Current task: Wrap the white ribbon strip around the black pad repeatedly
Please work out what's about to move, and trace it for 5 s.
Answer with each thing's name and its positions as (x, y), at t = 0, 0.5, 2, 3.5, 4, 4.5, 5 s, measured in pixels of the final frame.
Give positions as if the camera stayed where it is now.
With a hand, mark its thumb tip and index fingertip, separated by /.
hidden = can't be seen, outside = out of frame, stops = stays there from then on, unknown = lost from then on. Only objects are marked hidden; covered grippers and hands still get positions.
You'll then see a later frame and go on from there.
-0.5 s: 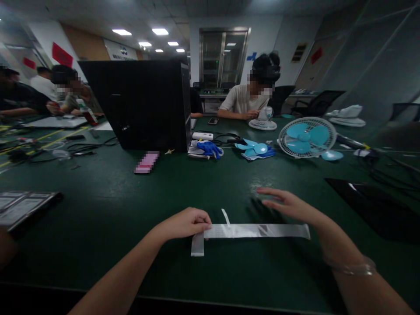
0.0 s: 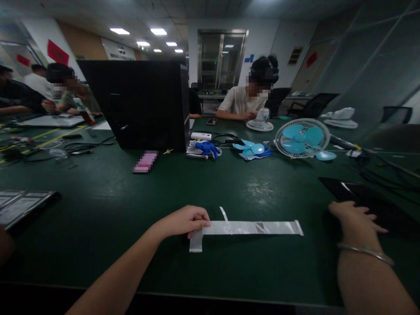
black rectangular pad: (308, 187) (279, 179) (214, 209) (214, 209) (215, 207) (250, 184) (346, 193)
white ribbon strip: (245, 227) (243, 237) (232, 219) (232, 218) (233, 216) (255, 194) (335, 196)
left hand: (209, 224)/(208, 227) (206, 230)/(202, 231) (202, 218)/(195, 224) (193, 189)/(187, 199) stops

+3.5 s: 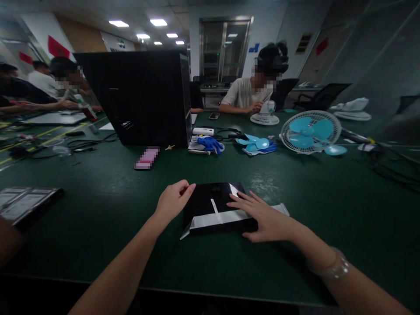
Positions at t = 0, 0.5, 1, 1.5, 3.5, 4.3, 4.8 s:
black rectangular pad: (216, 207) (218, 204) (254, 181) (358, 190) (387, 198) (387, 198) (397, 203)
white ribbon strip: (235, 215) (237, 213) (260, 191) (346, 192) hidden (243, 218) (241, 212)
left hand: (195, 186)/(189, 196) (195, 187)/(190, 196) (194, 187)/(189, 196) (195, 188)/(190, 197) (191, 181)/(198, 186) (207, 204)/(212, 210) (205, 205)/(207, 209)
right hand: (244, 235)/(228, 204) (245, 229)/(234, 196) (268, 200)/(267, 181) (333, 186)/(366, 196) unknown

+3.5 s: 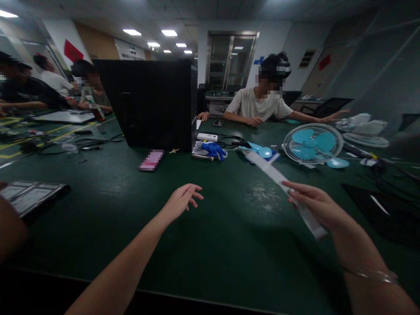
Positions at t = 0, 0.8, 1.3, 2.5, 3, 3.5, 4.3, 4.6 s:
black rectangular pad: (385, 213) (385, 213) (399, 220) hidden (222, 203) stops
white ribbon strip: hidden (245, 225) (243, 219) (236, 219) (237, 235) (238, 213) stops
left hand: (195, 185)/(201, 190) (210, 209)/(214, 216) (208, 210)/(209, 215) (204, 210)/(206, 214) (204, 217)/(204, 220) (207, 202)/(210, 206) (200, 203)/(197, 206) (196, 195)/(193, 201)

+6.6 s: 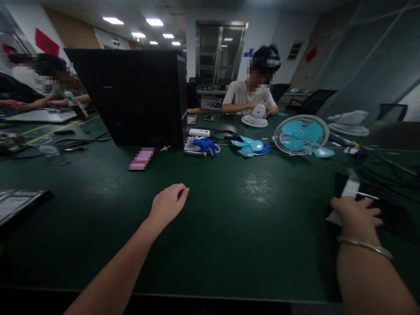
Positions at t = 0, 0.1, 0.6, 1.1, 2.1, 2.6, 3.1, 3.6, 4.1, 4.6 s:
black rectangular pad: (374, 204) (374, 204) (374, 204) (374, 204) (374, 204) (378, 201) (297, 197) (223, 194) (219, 199) (220, 197)
white ribbon strip: (347, 194) (351, 195) (341, 195) (261, 179) (235, 211) (232, 211) (234, 213) (230, 244) (231, 223) (236, 209)
left hand: (188, 190)/(186, 197) (188, 190)/(186, 197) (188, 190)/(186, 197) (181, 178)/(189, 181) (200, 207)/(199, 209) (199, 206)/(198, 211) (199, 209)/(202, 212) (198, 222)/(197, 225) (200, 210)/(200, 214) (195, 194)/(198, 197)
right hand: (335, 196)/(351, 199) (336, 198)/(350, 199) (331, 188)/(343, 180) (266, 192)/(253, 180) (265, 210)/(250, 201) (334, 183)/(359, 187) unknown

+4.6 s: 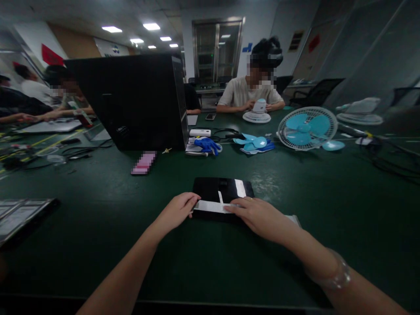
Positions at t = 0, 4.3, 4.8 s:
black rectangular pad: (223, 199) (223, 199) (356, 186)
white ribbon strip: (240, 210) (244, 229) (243, 233)
left hand: (197, 197)/(200, 200) (206, 223)/(206, 223) (206, 224)/(211, 225)
right hand: (241, 212)/(225, 207) (324, 177)/(343, 174) (328, 189)/(335, 183)

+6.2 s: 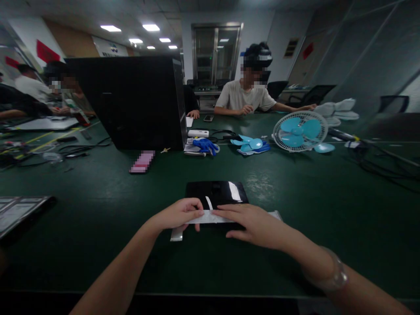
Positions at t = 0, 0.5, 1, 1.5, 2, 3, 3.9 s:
black rectangular pad: (216, 203) (216, 203) (216, 203) (216, 203) (216, 203) (369, 188) (362, 190)
white ribbon strip: (228, 216) (234, 212) (237, 213) (236, 213) (236, 213) (351, 190) hidden
left hand: (206, 213)/(203, 216) (195, 200)/(193, 209) (198, 212)/(190, 213) (189, 186)/(183, 198) (189, 189)/(184, 200) (191, 192)/(185, 201) (188, 184)/(192, 192)
right hand: (230, 232)/(213, 211) (232, 216)/(217, 211) (229, 220)/(216, 212) (236, 229)/(224, 195) (236, 226)/(223, 205) (341, 188)/(358, 188) unknown

